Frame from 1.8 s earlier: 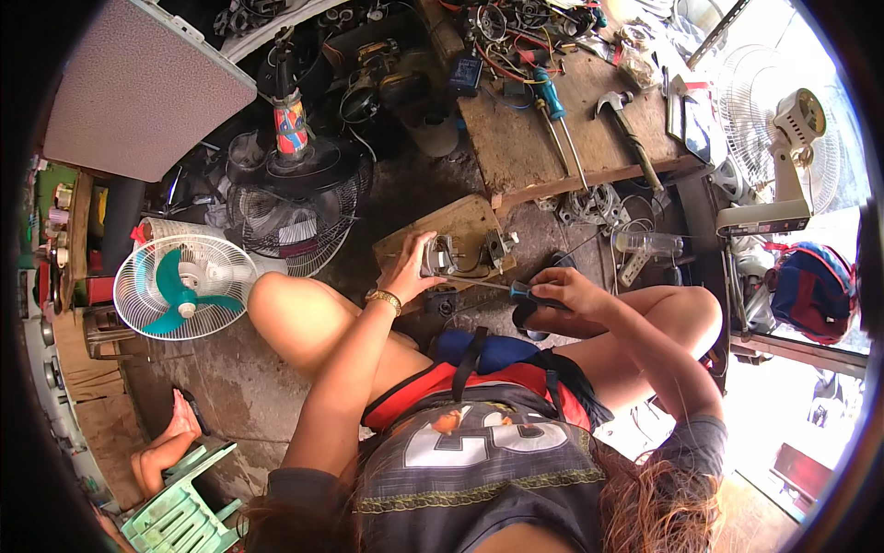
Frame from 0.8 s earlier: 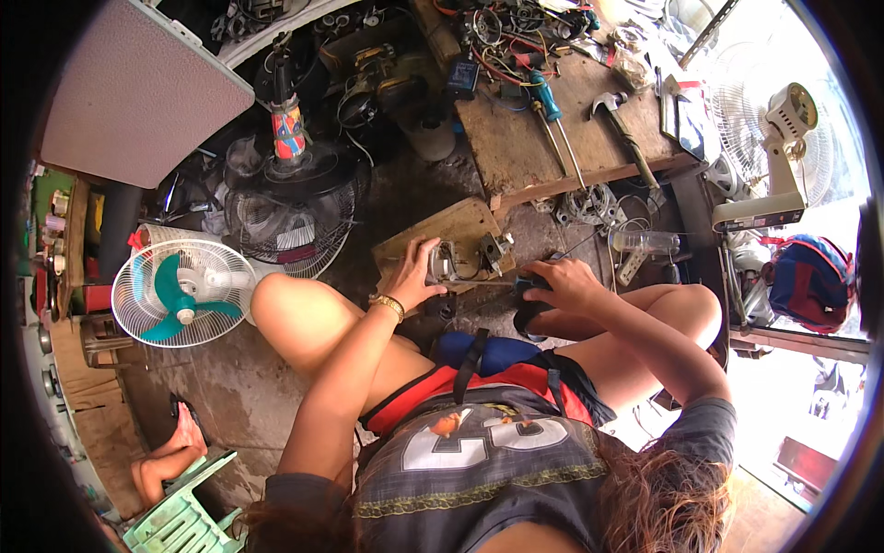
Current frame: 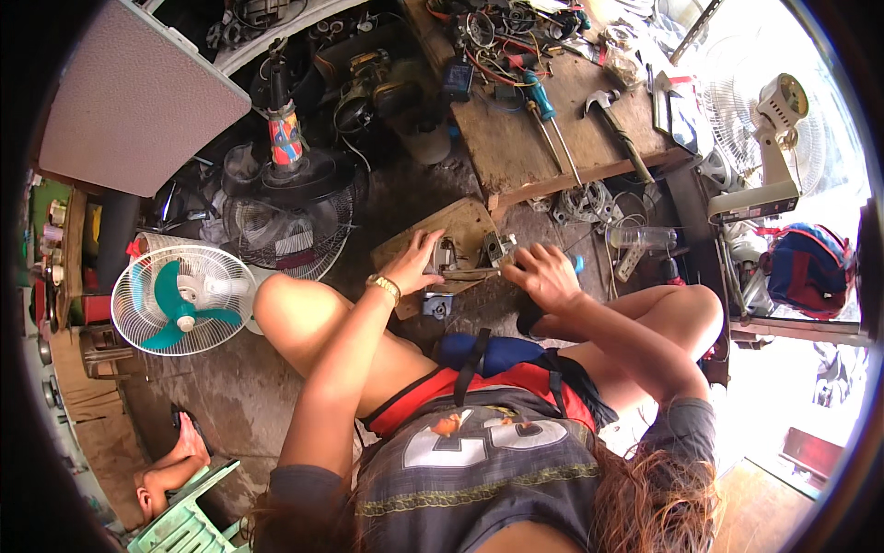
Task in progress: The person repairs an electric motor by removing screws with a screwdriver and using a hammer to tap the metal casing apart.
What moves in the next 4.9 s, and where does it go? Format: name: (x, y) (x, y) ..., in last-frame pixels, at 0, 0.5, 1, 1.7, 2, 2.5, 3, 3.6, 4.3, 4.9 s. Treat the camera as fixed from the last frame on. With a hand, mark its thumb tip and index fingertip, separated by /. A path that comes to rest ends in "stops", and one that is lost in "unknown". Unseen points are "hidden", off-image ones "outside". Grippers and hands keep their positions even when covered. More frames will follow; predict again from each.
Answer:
metal electric fan motor: (442, 256) (442, 258) (443, 261) (445, 259) (444, 260) (448, 264) (453, 267) (466, 258) stops
black and blue handled screwdriver: (518, 270) (521, 265) (524, 284) (522, 262) (523, 263) (527, 267) (531, 283) (537, 267) (547, 273) (548, 278)
left hand: (440, 282)/(442, 232) (444, 282)/(437, 232) (446, 282)/(440, 234) (446, 283)/(443, 236) (446, 283)/(441, 234) (447, 287)/(444, 237) (450, 289)/(449, 239) (462, 282)/(467, 233) stops
right hand: (522, 283)/(511, 268) (529, 279)/(527, 255) (536, 282)/(519, 280) (540, 263)/(530, 242) (538, 270)/(537, 250) (534, 273)/(540, 252) (536, 297)/(528, 276) (533, 273)/(534, 265) (516, 275)/(520, 270) (515, 281)/(520, 272)

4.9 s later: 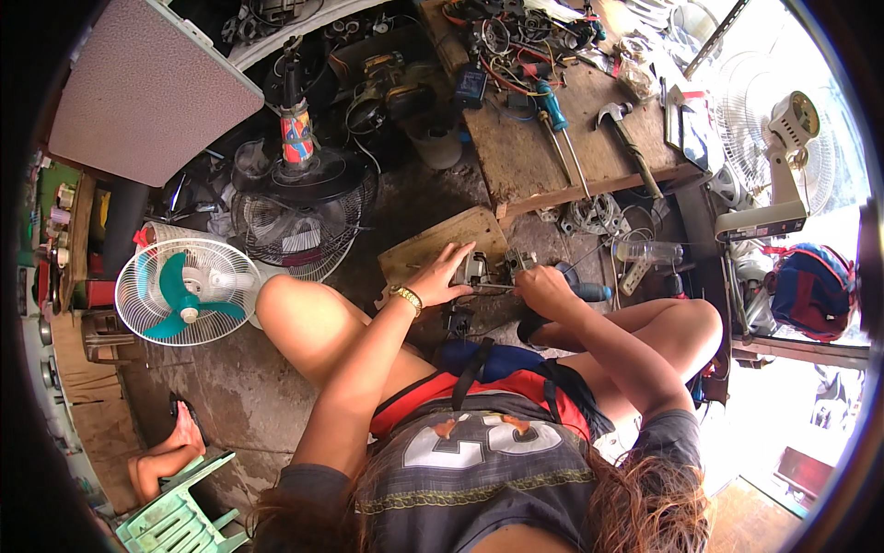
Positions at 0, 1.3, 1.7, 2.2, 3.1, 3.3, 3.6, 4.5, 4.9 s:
metal electric fan motor: (474, 268) (475, 267) (470, 271) (469, 271) (478, 259) (483, 238) (466, 263) (452, 276) (443, 254)
black and blue handled screwdriver: (552, 290) (557, 298) (537, 294) (546, 287) (622, 223) (610, 206) (594, 197) (600, 176) (572, 150)
yellow-handled screwdriver: (555, 147) (555, 147) (555, 147) (555, 147) (555, 147) (555, 147) (555, 147) (569, 119) (564, 131)
metal motor end cover with wires: (519, 265) (519, 265) (519, 265) (519, 265) (511, 302) (524, 261) (521, 247) (513, 259) (513, 259)
left hand: (469, 292)/(474, 242) (468, 280)/(474, 245) (468, 302)/(475, 247) (465, 293)/(470, 249) (464, 280)/(475, 230) (454, 262)/(488, 210) (451, 286)/(470, 266) (445, 298)/(432, 252) (437, 269)/(415, 228)
right hand: (519, 292)/(525, 283) (512, 287)/(513, 272) (490, 292)/(487, 284) (503, 295)/(505, 283) (594, 173)/(595, 175) (581, 174)/(579, 168) (550, 166)/(556, 165) (559, 139)/(565, 135) (547, 136)/(549, 131)

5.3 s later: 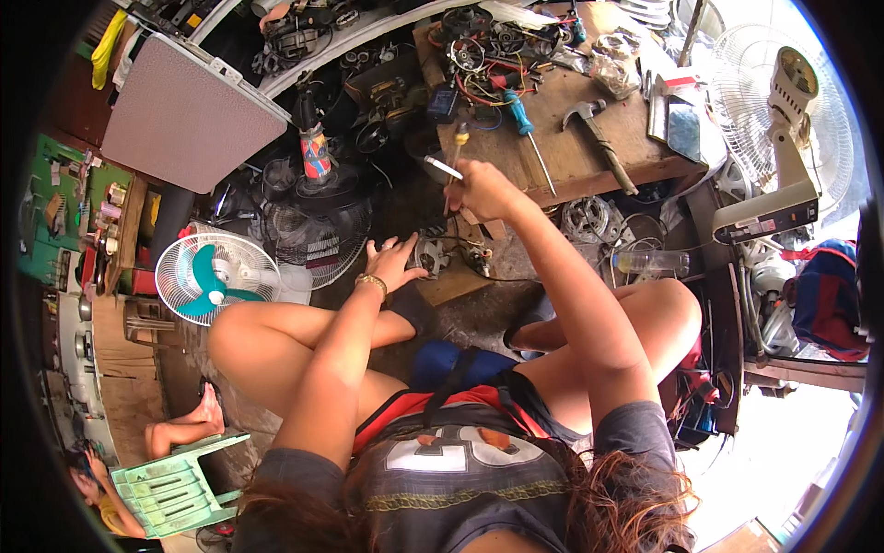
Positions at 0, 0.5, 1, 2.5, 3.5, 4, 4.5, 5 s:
black and blue handled screwdriver: (477, 184) (464, 229) (561, 130) (546, 133) stops
yellow-handled screwdriver: (457, 159) (399, 220) (383, 243) (392, 265) (400, 267) (386, 257) (388, 251) (395, 264)
claw hammer: (602, 144) (602, 144) hidden (622, 135) (451, 177) (426, 219) (428, 208) (420, 218)
left hand: (424, 278)/(414, 235) (410, 243)/(410, 232) (405, 255)/(403, 252) (415, 261)/(405, 263) stops
right hand: (449, 193)/(452, 186) (408, 240)/(416, 226) (531, 62)/(545, 82) (601, 96)/(605, 92) (447, 188)/(444, 165) (420, 227)/(416, 209) (425, 217)/(419, 200) (418, 225)/(414, 208)

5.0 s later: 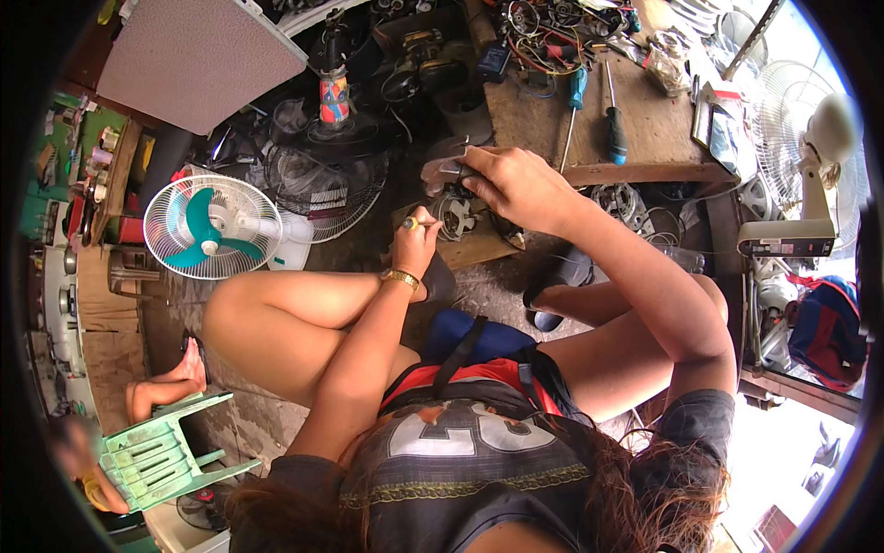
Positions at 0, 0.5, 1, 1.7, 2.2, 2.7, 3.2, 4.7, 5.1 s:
yellow-handled screwdriver: (418, 224) (419, 229) (412, 225) (404, 220) (412, 222) (420, 218) hidden (442, 153) (423, 139)
claw hammer: (470, 177) (488, 173) (458, 226) (484, 141) (488, 151) (462, 193) (363, 200) (660, 113) (675, 144)
left hand: (440, 221)/(429, 222) (439, 223)/(429, 224) (439, 227)/(436, 219) (433, 217)/(422, 220) (437, 220)/(426, 222) (428, 225)/(419, 224) (434, 220)/(429, 217) (467, 165)/(456, 166) (453, 148)/(442, 148)
right hand: (472, 184)/(467, 164) (488, 181)/(485, 162) (469, 239)/(443, 217) (477, 166)/(468, 137) (477, 167)/(479, 147) (426, 216)/(423, 198) (392, 222)/(371, 191) (639, 109)/(645, 90) (669, 142)/(665, 114)

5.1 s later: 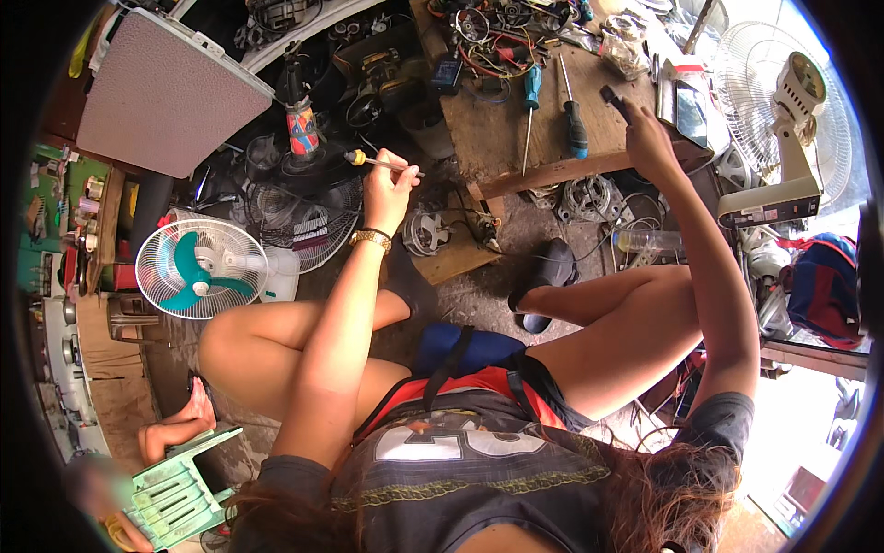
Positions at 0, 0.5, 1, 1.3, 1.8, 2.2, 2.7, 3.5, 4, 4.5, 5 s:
metal electric fan motor: (425, 232) (425, 232) (425, 232) (429, 231) (431, 233) (431, 232) (432, 235) (435, 252) (434, 242) (436, 245) (429, 234)
black and blue handled screwdriver: (570, 106) (570, 106) (570, 124) (497, 233) (487, 233) (485, 231) (484, 231) (473, 248) (464, 223) (473, 236) (486, 214)
yellow-handled screwdriver: (383, 163) (476, 123) (502, 127) stops
left hand: (416, 166)/(405, 168) (490, 150)/(482, 128) (429, 197)/(427, 165) (435, 263)/(416, 206) (437, 260)/(421, 216) (437, 262)/(422, 217) (439, 263)/(423, 220) (435, 280)/(431, 233) (432, 273)/(430, 224) (434, 272)/(435, 227) (423, 261)/(424, 211)
right hand: (632, 126)/(624, 98) (581, 129)/(593, 106) (601, 172)/(590, 137) (523, 250)/(508, 229) (516, 254)/(501, 233) (520, 258)/(501, 235) (522, 262)/(505, 239) (496, 281)/(494, 268) (497, 253)/(482, 236) (502, 265)/(495, 260) (523, 249)/(496, 226)

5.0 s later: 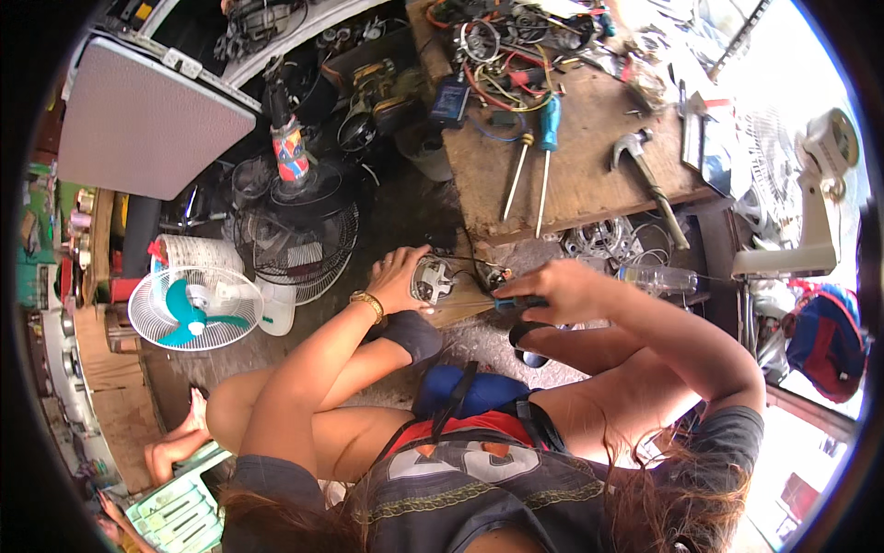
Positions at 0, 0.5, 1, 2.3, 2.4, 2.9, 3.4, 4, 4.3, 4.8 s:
black and blue handled screwdriver: (499, 301) (655, 211) (575, 258) stops
yellow-handled screwdriver: (517, 176) (516, 169) (380, 253) (391, 312) (391, 314) (396, 318) (396, 317) (401, 323) (407, 328) (412, 331)
claw hammer: (649, 181) (649, 181) (648, 171) (636, 168) (632, 174) (613, 177) (589, 210) (567, 229) (530, 272) (512, 304)
left hand: (424, 304)/(426, 252) (519, 182)/(501, 170) (405, 249)/(402, 248) (412, 293)/(398, 296) (411, 293)/(397, 296) (414, 296)/(400, 299) (412, 295)/(400, 300) (417, 299)/(404, 305) (420, 302)/(408, 306) (422, 304)/(411, 308)
right hand: (533, 317)/(505, 290) (599, 180)/(607, 154) (637, 171)/(651, 157) (626, 144)/(623, 135) (617, 151)/(615, 140) (599, 166)/(600, 148) (564, 200)/(574, 173) (546, 221)/(558, 192) (517, 266)/(527, 233) (502, 302)/(506, 267)

